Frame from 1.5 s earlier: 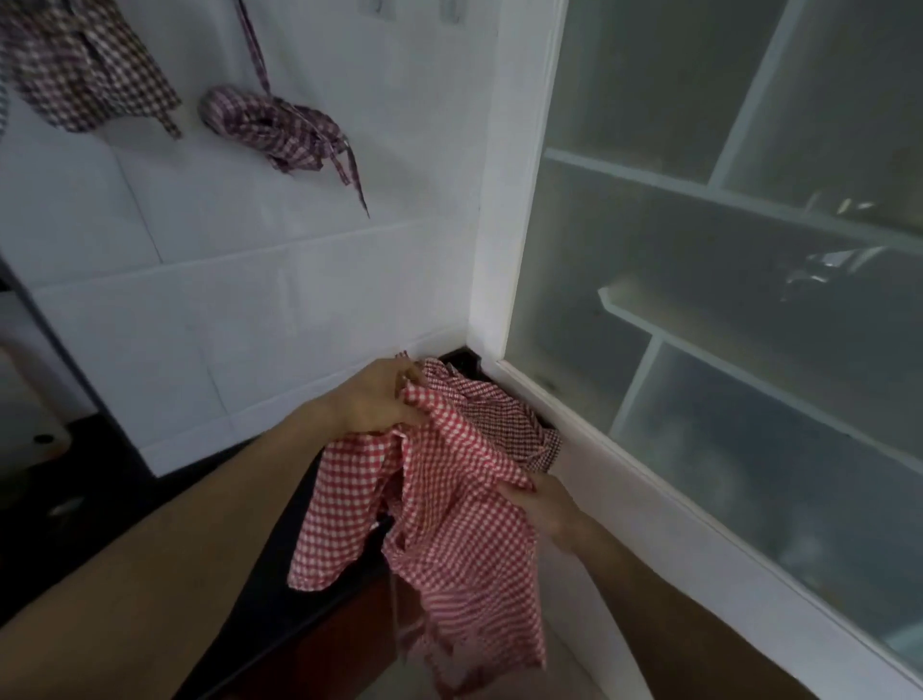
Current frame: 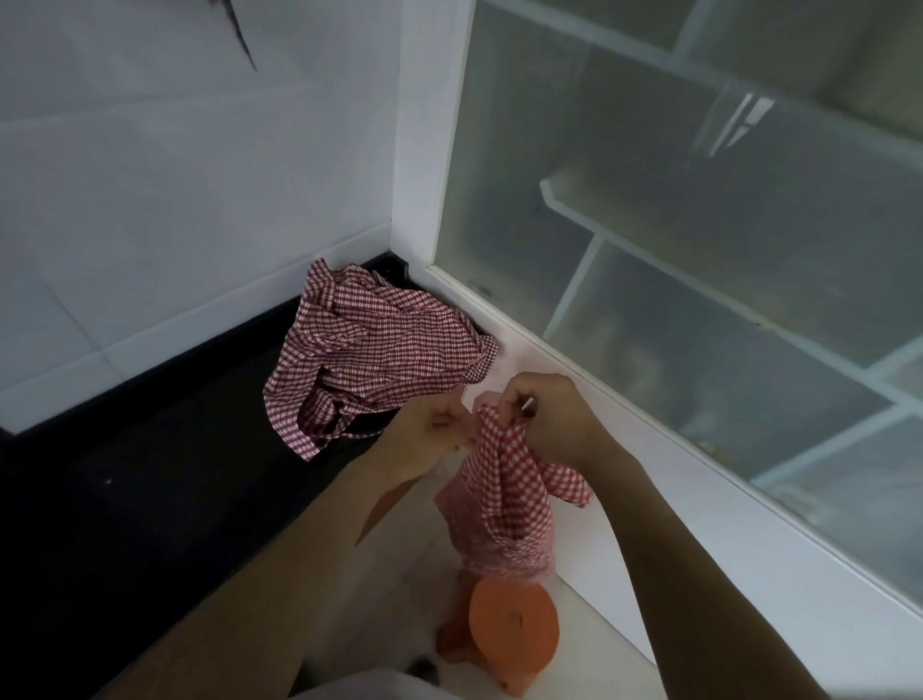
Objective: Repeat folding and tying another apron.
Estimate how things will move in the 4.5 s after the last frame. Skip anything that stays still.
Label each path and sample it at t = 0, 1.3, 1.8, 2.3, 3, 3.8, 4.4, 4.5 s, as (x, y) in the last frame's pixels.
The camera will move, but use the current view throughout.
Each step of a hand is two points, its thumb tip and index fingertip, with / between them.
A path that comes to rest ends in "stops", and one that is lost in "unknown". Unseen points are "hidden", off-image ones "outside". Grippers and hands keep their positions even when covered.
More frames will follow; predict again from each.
red and white gingham apron: (505, 498) (436, 477) (470, 520) (428, 512) (433, 399) (419, 445) (517, 455) (506, 461)
left hand: (478, 427)/(471, 438) (459, 353)/(458, 369) (482, 455)/(481, 442) (477, 384)/(466, 380) (355, 287)/(360, 318) (271, 276)/(267, 284) (497, 413)/(472, 315) (501, 410)/(482, 327)
right hand: (529, 426)/(505, 422) (475, 482)/(473, 447) (470, 427)/(482, 428) (515, 481)/(518, 466) (611, 291)/(599, 297) (615, 321)/(602, 332) (519, 255)/(505, 288) (517, 245)/(523, 269)

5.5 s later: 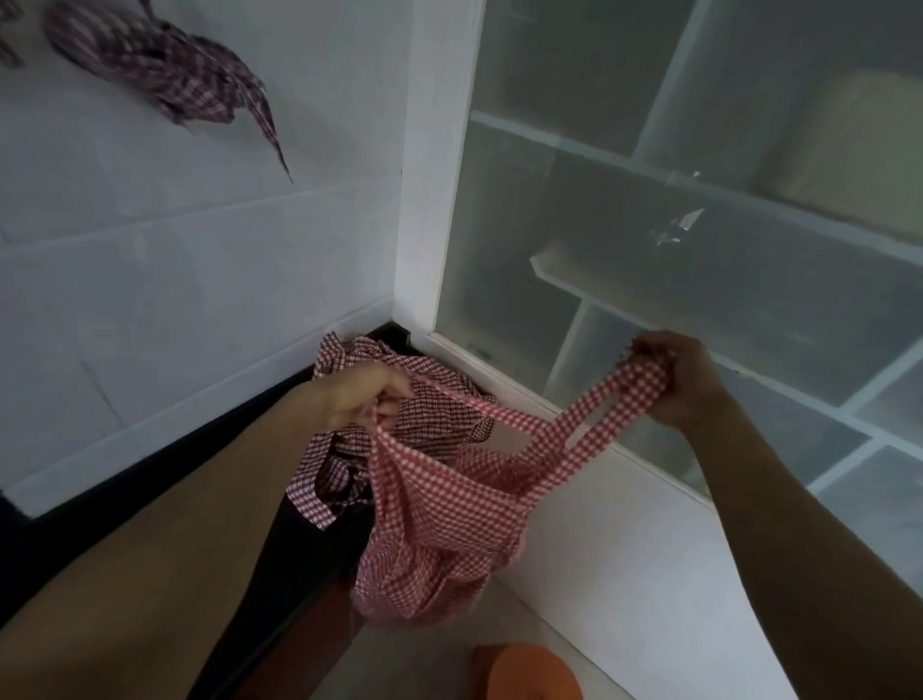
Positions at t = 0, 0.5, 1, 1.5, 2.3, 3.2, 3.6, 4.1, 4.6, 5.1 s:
red and white gingham apron: (447, 520) (461, 475) (450, 451) (435, 458) (455, 438) (448, 479) (533, 459) (529, 421) (537, 452) (523, 522)
left hand: (408, 398)/(400, 400) (449, 326)/(471, 328) (473, 341)/(488, 367) (397, 276)/(472, 341) (376, 261)/(390, 285) (472, 377)/(476, 373) (448, 354)/(431, 387) (423, 238)/(400, 260) (487, 375)/(475, 301) (514, 368)/(477, 374)
right hand: (629, 347)/(634, 348) (571, 304)/(555, 305) (476, 297)/(474, 302) (461, 350)/(448, 353) (554, 257)/(542, 258) (485, 353)/(473, 359) (593, 300)/(608, 314) (657, 310)/(628, 287) (582, 334)/(560, 320) (551, 406)/(547, 383)

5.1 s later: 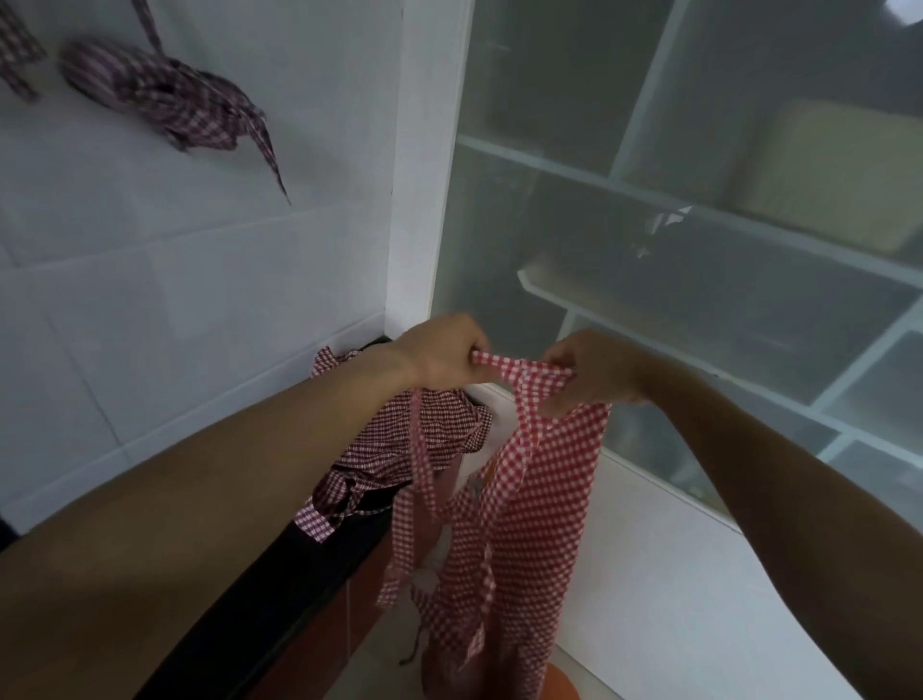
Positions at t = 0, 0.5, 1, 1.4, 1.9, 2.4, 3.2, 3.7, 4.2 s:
red and white gingham apron: (519, 520) (528, 484) (540, 417) (533, 479) (492, 486) (475, 463) (452, 480) (446, 498) (466, 496)
left hand: (506, 374)/(471, 381) (477, 474)/(475, 475) (508, 390)/(493, 395) (460, 377)/(467, 398) (460, 324)/(473, 338) (474, 330)/(482, 329) (500, 354)/(489, 334) (483, 331)/(485, 334) (483, 321)/(485, 320)
right hand: (542, 409)/(537, 388) (614, 322)/(598, 312) (620, 329)/(591, 293) (628, 370)/(598, 351) (613, 385)/(615, 403) (596, 375)/(564, 380) (461, 366)/(480, 365) (491, 361)/(477, 381) (515, 332)/(514, 371)

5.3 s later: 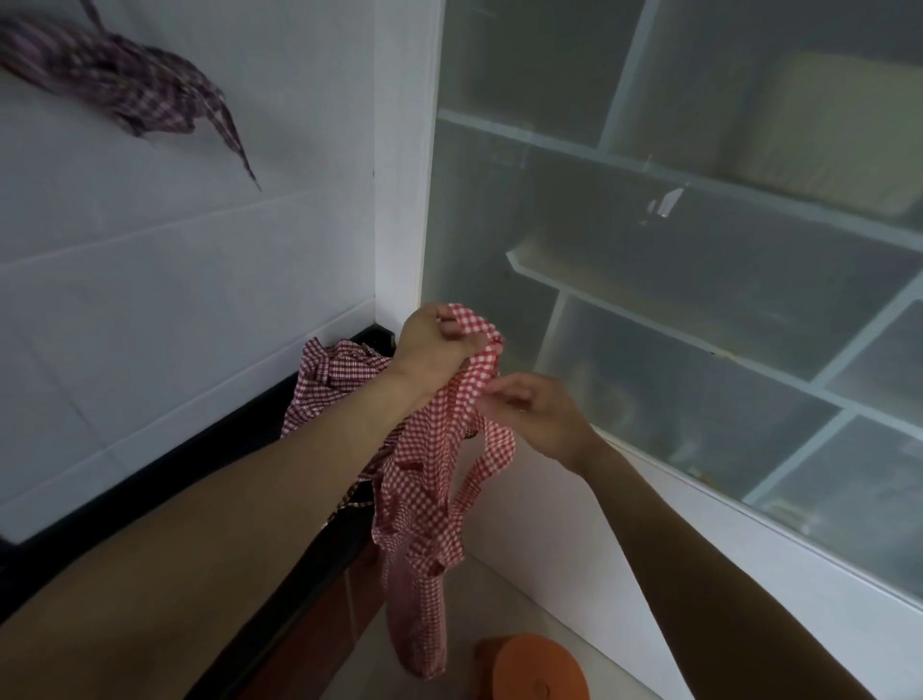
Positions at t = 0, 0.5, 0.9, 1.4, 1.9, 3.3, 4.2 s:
red and white gingham apron: (430, 483) (419, 451) (428, 499) (433, 509) (438, 489) (489, 466) (467, 469)
left hand: (483, 339)/(464, 321) (460, 302)/(448, 264) (439, 331)/(448, 344) (470, 348)/(471, 355) (472, 333)/(480, 340) (378, 277)/(394, 295) (391, 279)/(411, 302)
right hand: (483, 412)/(483, 398) (422, 432)/(419, 439) (444, 409)/(430, 417) (445, 392)/(431, 384) (458, 498)/(436, 558) (572, 343)/(575, 309) (515, 382)/(548, 290)

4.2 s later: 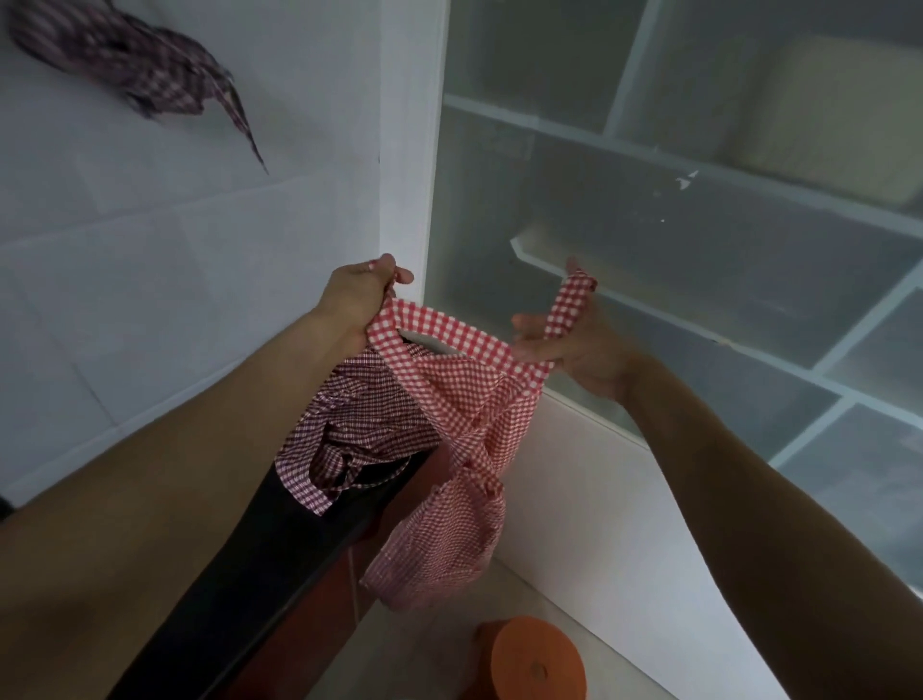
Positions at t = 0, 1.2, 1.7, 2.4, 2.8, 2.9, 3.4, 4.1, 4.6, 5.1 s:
red and white gingham apron: (469, 447) (462, 440) (491, 431) (457, 448) (432, 451) (427, 454) (412, 473) (452, 460) (464, 444) (464, 444)
left hand: (396, 260)/(416, 283) (505, 263)/(491, 239) (439, 238)/(403, 201) (529, 269)/(537, 314) (470, 229)/(488, 283) (440, 232)/(459, 286) (450, 267)/(441, 334) (390, 217)/(411, 256) (414, 233)/(344, 185) (404, 199)/(420, 214)
right hand: (517, 362)/(551, 273) (500, 336)/(491, 350) (571, 259)/(552, 289) (520, 285)/(504, 267) (474, 328)/(467, 330) (497, 312)/(493, 315) (406, 350)/(407, 349) (581, 227)/(584, 210) (568, 207)/(540, 187) (590, 225)/(590, 201)

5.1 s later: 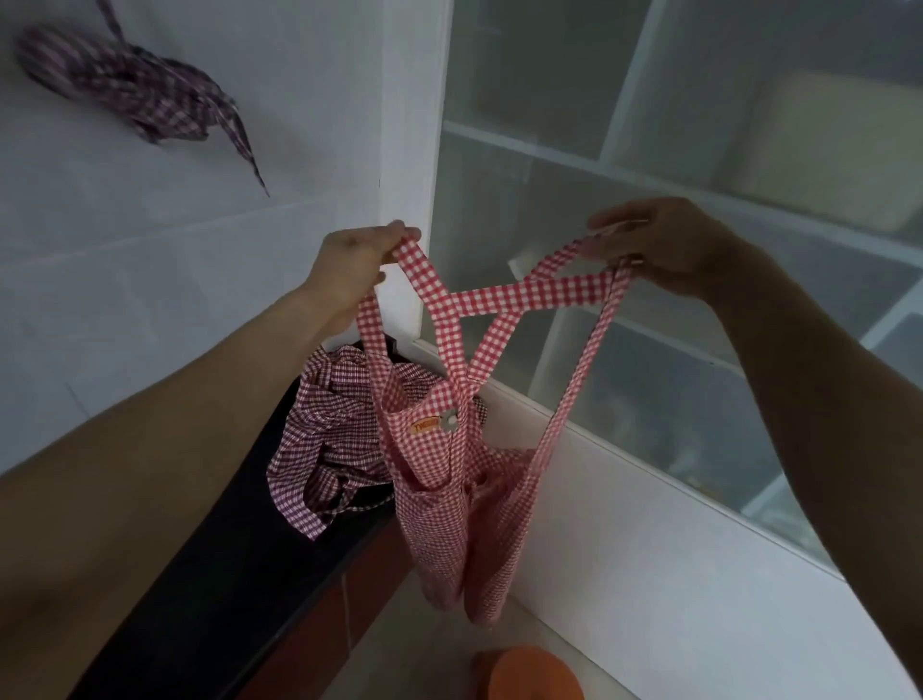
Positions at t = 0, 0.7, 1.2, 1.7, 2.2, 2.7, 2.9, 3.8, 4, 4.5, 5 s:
red and white gingham apron: (461, 469) (477, 457) (486, 444) (490, 465) (556, 510) (502, 505) (489, 501) (496, 466) (510, 461) (453, 463) (477, 442)
left hand: (403, 224)/(419, 239) (403, 283)/(409, 253) (409, 240)/(430, 251) (412, 271)/(424, 294) (540, 410)/(529, 422) (481, 327)/(473, 336) (449, 287)/(451, 312) (374, 292)/(396, 309) (384, 280)/(399, 303) (441, 220)/(476, 245) (302, 308)/(313, 352)
right hand: (587, 250)/(587, 228) (609, 253)/(610, 225) (615, 254)/(602, 241) (604, 305)/(610, 297) (584, 326)/(603, 320) (599, 334)/(595, 326) (561, 338)/(563, 329) (588, 288)/(573, 308) (595, 292)/(569, 299) (450, 442)/(433, 423) (498, 329)/(477, 333)

